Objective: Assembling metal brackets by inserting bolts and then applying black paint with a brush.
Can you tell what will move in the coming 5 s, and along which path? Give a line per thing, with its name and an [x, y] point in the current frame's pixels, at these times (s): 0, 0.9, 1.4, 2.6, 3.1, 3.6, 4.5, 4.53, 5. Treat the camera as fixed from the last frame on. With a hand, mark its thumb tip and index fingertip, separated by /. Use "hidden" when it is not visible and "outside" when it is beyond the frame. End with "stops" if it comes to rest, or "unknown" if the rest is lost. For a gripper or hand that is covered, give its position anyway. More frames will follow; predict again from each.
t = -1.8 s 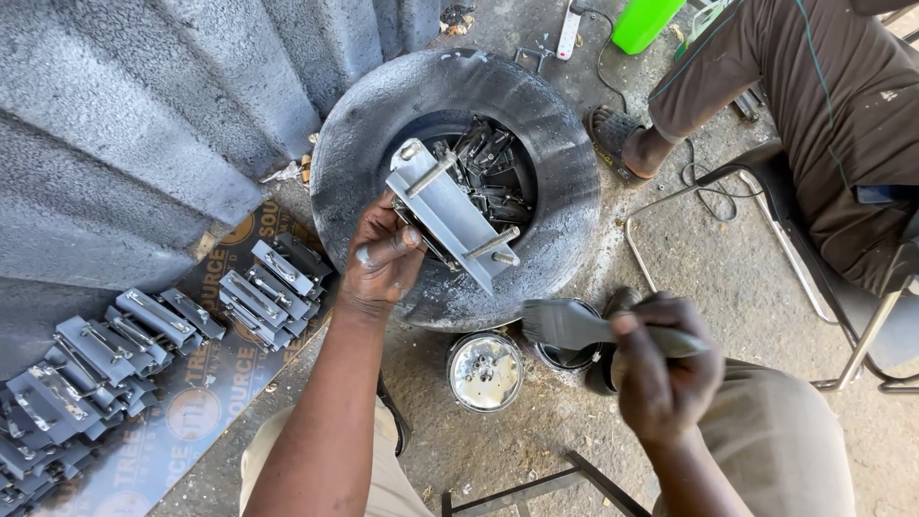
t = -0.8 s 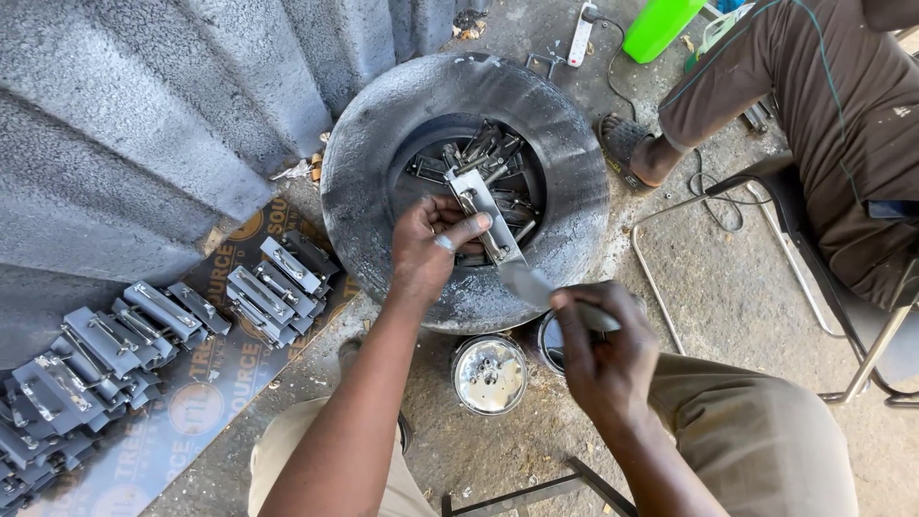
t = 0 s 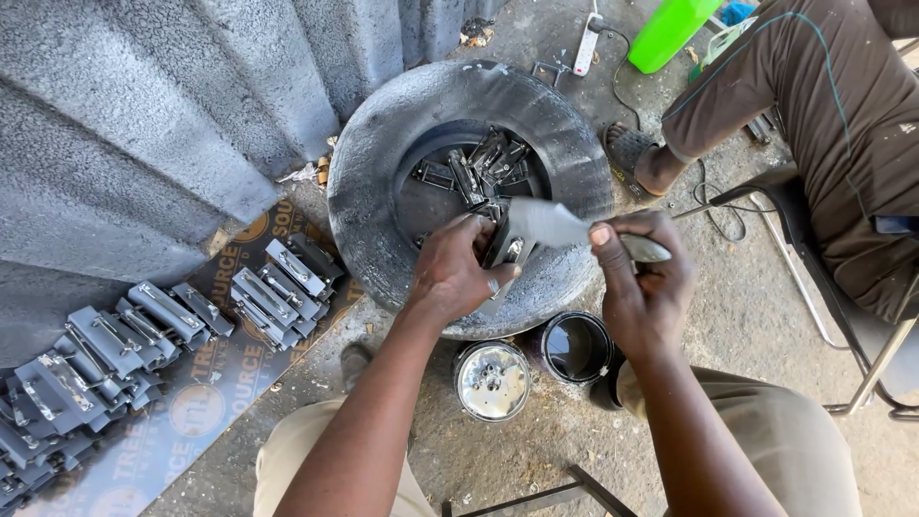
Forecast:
grey painted metal bracket with bolts: [510, 241] [518, 255] [526, 258] [504, 237] [495, 243] [515, 236] [533, 258] [534, 258] [536, 265]
grey paintbrush: [583, 233] [623, 221] [643, 251] [608, 342] stops
small steel nut: hidden hidden hidden hidden hidden [563, 270] [587, 226] [588, 226] [589, 242]
left hand: [511, 273]/[495, 241] [517, 283]/[535, 257] [525, 285]/[539, 268] [491, 223]/[483, 232] [487, 225]/[481, 235] [506, 220]/[505, 226] [525, 244]/[527, 239] [526, 244]/[528, 239] [535, 249]/[541, 240]
right hand: [607, 226]/[606, 230] [635, 192]/[639, 207] [632, 230]/[637, 244] [612, 377]/[625, 401] [503, 384]/[500, 376] [567, 269]/[571, 263] [580, 235]/[587, 214] [581, 235]/[587, 215] [599, 223]/[581, 262]

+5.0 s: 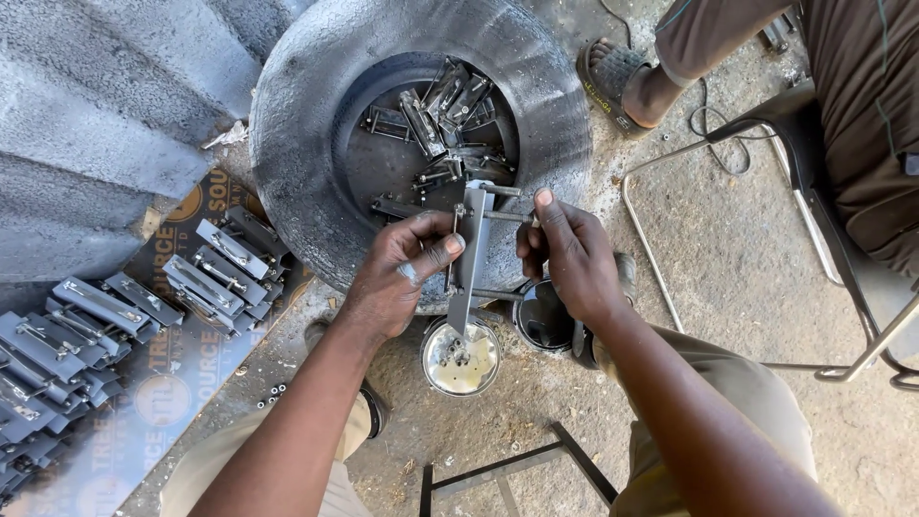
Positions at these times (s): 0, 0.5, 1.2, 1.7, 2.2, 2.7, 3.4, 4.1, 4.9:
grey painted metal bracket with bolts: [470, 254] [470, 258] [469, 255] [470, 255] [474, 257] [462, 245] [446, 235] [397, 240] [408, 232]
small steel nut: [536, 220] [537, 227] [531, 223] [529, 219] [533, 226] [515, 206] [490, 188] [438, 190] [456, 182]
left hand: [466, 236]/[476, 221] [461, 237]/[474, 223] [454, 233]/[470, 218] [453, 231]/[468, 214] [458, 236]/[472, 221] [446, 225]/[458, 216] [426, 209]/[436, 211] [378, 212]/[386, 222] [385, 206]/[391, 207]
right hand: [546, 195]/[528, 243] [540, 238]/[533, 214] [543, 201]/[533, 267] [518, 228]/[533, 211] [553, 197]/[530, 220] [584, 182]/[534, 214] [493, 303]/[495, 295] [477, 357]/[483, 346] [476, 276]/[481, 248]

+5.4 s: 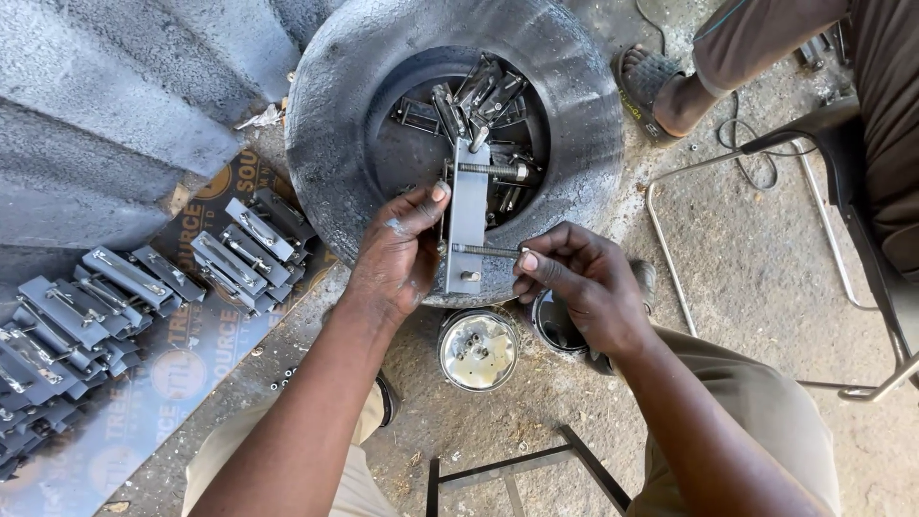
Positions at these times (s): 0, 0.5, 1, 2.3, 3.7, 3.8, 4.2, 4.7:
grey painted metal bracket with bolts: [468, 215] [465, 218] [467, 221] [484, 237] [465, 231] [463, 230] [471, 215] [481, 228]
small steel nut: [521, 172] [520, 173] [517, 178] [532, 199] [497, 183] [487, 182] hidden hidden
small steel nut: [523, 254] [523, 258] [520, 259] [524, 273] [507, 259] [494, 258] hidden hidden
small steel nut: hidden hidden hidden hidden hidden hidden [548, 214] [535, 194]
left hand: [450, 191]/[457, 191] [450, 193]/[458, 191] [447, 196]/[455, 194] [481, 215]/[482, 211] [469, 207]/[463, 198] [468, 214]/[455, 199] [476, 226]/[445, 189] [490, 241]/[464, 202]
right hand: [523, 259]/[522, 254] [522, 282]/[528, 280] [522, 271]/[513, 243] [526, 260]/[526, 269] [487, 362]/[496, 346] [483, 358]/[489, 349] [552, 219]/[555, 207] [533, 208]/[542, 186]

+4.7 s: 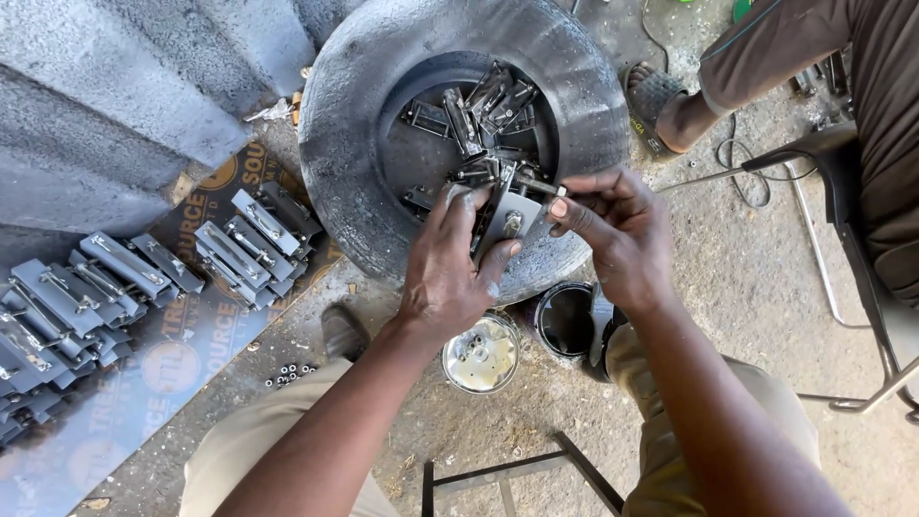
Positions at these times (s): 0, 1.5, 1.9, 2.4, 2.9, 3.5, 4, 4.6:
grey painted metal bracket with bolts: [507, 223] [509, 223] [511, 228] [517, 234] [509, 227] [504, 215] [458, 219] [449, 209]
small steel nut: [560, 192] [558, 196] [561, 203] [564, 210] [555, 196] [540, 183] hidden hidden
left hand: [516, 236]/[490, 198] [519, 238]/[493, 197] [519, 246]/[493, 205] [519, 252]/[501, 208] [518, 242]/[495, 198] [511, 232]/[482, 199] [474, 213]/[431, 188] [464, 201]/[427, 181]
right hand: [558, 206]/[567, 185] [550, 214]/[562, 201] [577, 191]/[558, 198] [595, 185]/[548, 242] [572, 214]/[546, 244] [608, 194]/[548, 211] [490, 352]/[491, 336] [497, 294]/[498, 278]

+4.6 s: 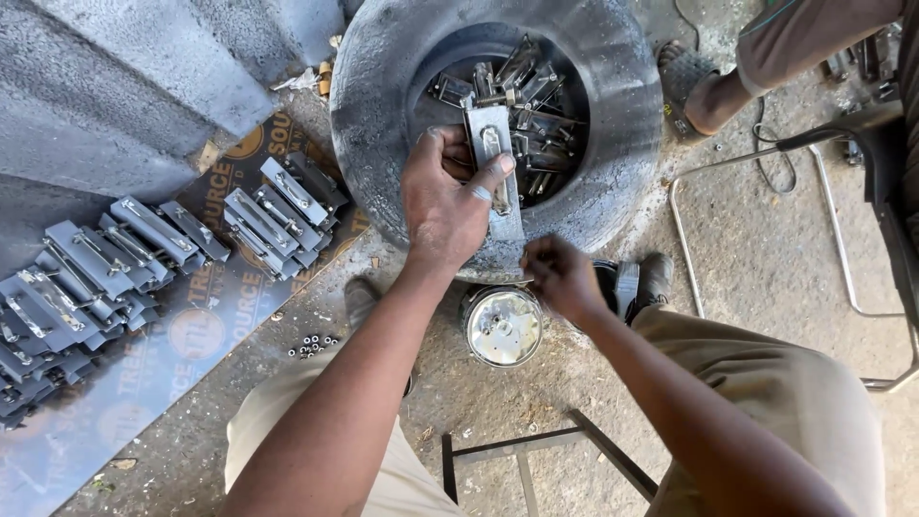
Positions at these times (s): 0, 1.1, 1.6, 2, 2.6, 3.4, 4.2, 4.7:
grey painted metal bracket with bolts: [494, 169] [542, 168] [535, 165] [527, 161] [482, 166] [274, 209] stops
small steel nut: hidden [562, 111] [546, 101] [538, 94] hidden hidden hidden hidden
small steel nut: [526, 263] hidden [552, 224] [552, 216] hidden hidden hidden hidden
left hand: [511, 160]/[472, 141] [543, 169]/[504, 142] [540, 165]/[504, 144] [534, 159]/[500, 140] [491, 155]/[451, 143] [278, 190]/[227, 201] [636, 219]/[591, 175] [599, 234]/[564, 183]
right hand: [526, 264]/[527, 248] [572, 218]/[566, 206] [568, 255]/[561, 240] [569, 247]/[564, 231] [533, 242]/[531, 219] [536, 248]/[533, 228] [562, 133]/[564, 125] [521, 56]/[536, 53]

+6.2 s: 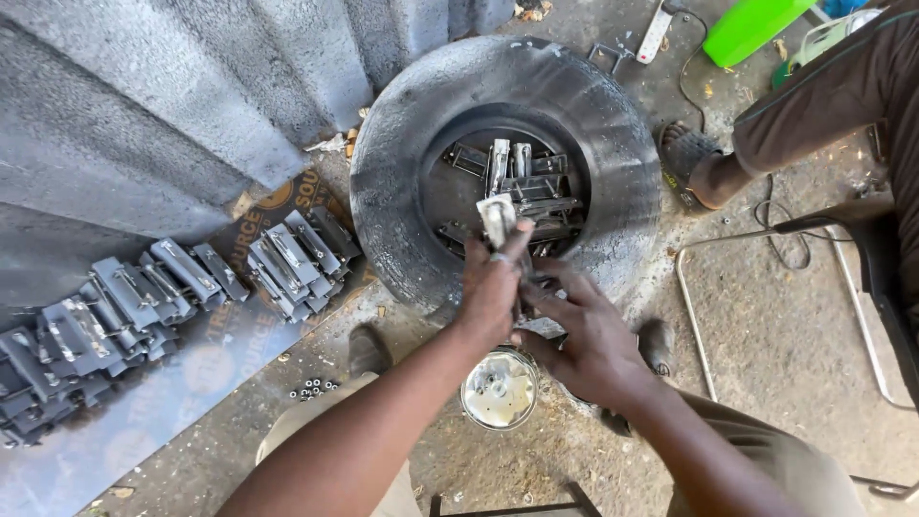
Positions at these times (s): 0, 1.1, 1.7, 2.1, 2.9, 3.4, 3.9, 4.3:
dark unpainted metal bracket with bolts: [510, 251] [500, 254] [474, 245] [483, 239] [487, 235] [517, 250] [543, 261] [539, 258]
left hand: [535, 214]/[514, 224] [471, 203]/[491, 216] [454, 190]/[460, 205] [467, 183]/[466, 197] [468, 179]/[468, 186] [525, 209]/[519, 202] [538, 230]/[531, 191] [529, 228]/[523, 191]
right hand: [517, 333]/[515, 292] [538, 282]/[524, 300] [531, 273]/[506, 285] [526, 270]/[507, 278] [536, 283]/[512, 270] [556, 226]/[534, 249] [583, 212]/[537, 242] [563, 227]/[526, 232]

